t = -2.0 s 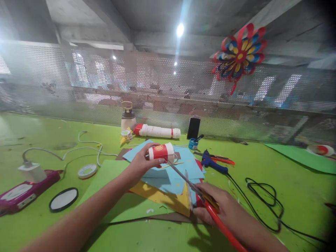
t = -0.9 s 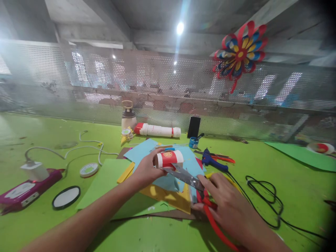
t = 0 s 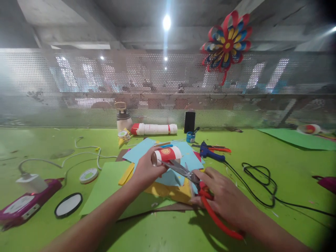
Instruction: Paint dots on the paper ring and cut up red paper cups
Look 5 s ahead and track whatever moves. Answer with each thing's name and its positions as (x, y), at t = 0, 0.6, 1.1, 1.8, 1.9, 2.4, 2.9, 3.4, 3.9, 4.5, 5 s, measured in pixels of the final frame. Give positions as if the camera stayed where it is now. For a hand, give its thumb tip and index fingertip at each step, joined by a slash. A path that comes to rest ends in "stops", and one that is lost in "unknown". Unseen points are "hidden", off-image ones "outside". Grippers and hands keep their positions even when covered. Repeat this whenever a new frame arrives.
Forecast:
red and white paper cup: (167, 155) (172, 152) (173, 158) (169, 167) (169, 167) (165, 161) (171, 151) (172, 148) (170, 147) (174, 150) (174, 150)
large red and yellow scissors: (202, 187) (209, 184) (217, 188) (219, 192) (219, 193) (213, 190) (206, 187) (208, 188) stops
left hand: (166, 167)/(165, 152) (169, 164)/(169, 147) (169, 158)/(170, 148) (166, 156)/(173, 152) (166, 157)/(172, 152) (163, 155)/(165, 149) (167, 156)/(162, 148) (169, 158)/(161, 148) (167, 157)/(160, 147) (171, 162)/(164, 151) (171, 162)/(164, 151)
right hand: (193, 196)/(192, 175) (200, 193)/(197, 174) (204, 191)/(198, 187) unknown

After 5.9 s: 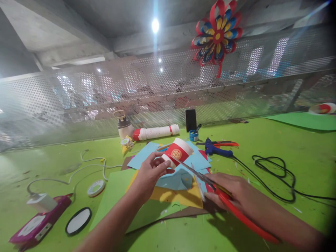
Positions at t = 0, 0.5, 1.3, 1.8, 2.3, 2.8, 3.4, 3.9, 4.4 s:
left hand: (173, 161)/(167, 156) (173, 162)/(166, 156) (173, 161)/(166, 157) (169, 158)/(166, 157) (171, 162)/(166, 156) (171, 161)/(173, 156) (171, 161)/(172, 153) (175, 163)/(171, 152) (171, 160)/(169, 150)
right hand: (206, 191)/(203, 189) (206, 192)/(206, 189) (209, 192)/(204, 192) (211, 191)/(204, 191) stops

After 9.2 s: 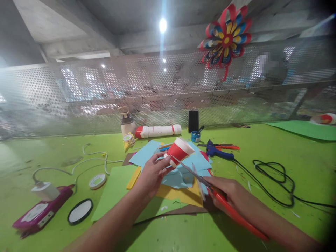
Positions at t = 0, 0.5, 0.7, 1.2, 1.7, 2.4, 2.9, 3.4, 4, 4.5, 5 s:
left hand: (173, 155)/(168, 154) (176, 157)/(169, 155) (176, 157)/(169, 156) (173, 155)/(172, 155) (175, 157)/(172, 153) (179, 161)/(174, 155) (181, 164)/(174, 154) (174, 158)/(173, 154) (174, 157)/(171, 153) (178, 160)/(173, 153) (179, 161)/(174, 153)
right hand: (211, 194)/(206, 196) (213, 195)/(208, 201) (211, 194)/(207, 200) (212, 191)/(201, 181) (215, 191)/(201, 184) (212, 192)/(202, 186) (209, 192)/(198, 183) (212, 191)/(202, 185) (209, 193)/(203, 191) (211, 193)/(205, 195) (210, 193)/(198, 183)

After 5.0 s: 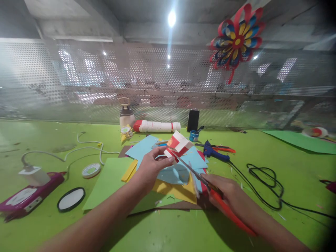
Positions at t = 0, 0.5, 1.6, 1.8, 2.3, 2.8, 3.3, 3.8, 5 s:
red and white paper cup: (177, 147) (179, 150) (151, 143) (146, 142) (148, 143) (152, 146) (142, 137) (150, 142) (156, 146)
large red and yellow scissors: (210, 188) (211, 191) (203, 184) (196, 192) stops
red and white paper cup wall piece: hidden hidden (169, 157) (169, 157) (169, 157) (163, 159) (173, 138) (185, 123) hidden
left hand: (178, 157)/(174, 149) (181, 160)/(175, 152) (156, 141)/(153, 140) (149, 137)/(147, 137) (149, 135)/(149, 139) (153, 138)/(154, 142) (142, 131)/(143, 135) (151, 135)/(153, 139) (157, 139)/(159, 142)
right hand: (205, 191)/(194, 181) (205, 192)/(198, 190) (200, 190)/(195, 177) (198, 199)/(188, 186) (180, 159)/(179, 154) (171, 160)/(170, 158) (174, 142)/(174, 141) (181, 124)/(185, 123) (177, 128)/(180, 126)

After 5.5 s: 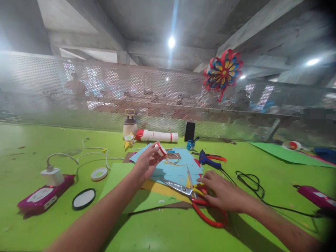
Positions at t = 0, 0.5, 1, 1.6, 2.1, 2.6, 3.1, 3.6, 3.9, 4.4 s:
red and white paper cup: (160, 149) (164, 145) (161, 141) (171, 151) (171, 154) stops
large red and yellow scissors: (195, 195) (192, 195) (199, 177) (196, 180) (197, 183) (196, 185) (194, 189) stops
left hand: (160, 147)/(160, 145) (166, 148)/(163, 137) (164, 144)/(158, 133) (173, 153)/(168, 143) (168, 150)/(171, 149) (166, 152)/(171, 152) (167, 154)/(171, 153) (168, 153)/(170, 153) (166, 152)/(170, 152) (171, 153)/(171, 149)
right hand: (203, 194)/(198, 186) (201, 203)/(189, 190) (199, 185)/(191, 173) (191, 182)/(186, 175) (191, 183)/(190, 180) (191, 183)/(187, 178) (188, 190)/(187, 181) stops

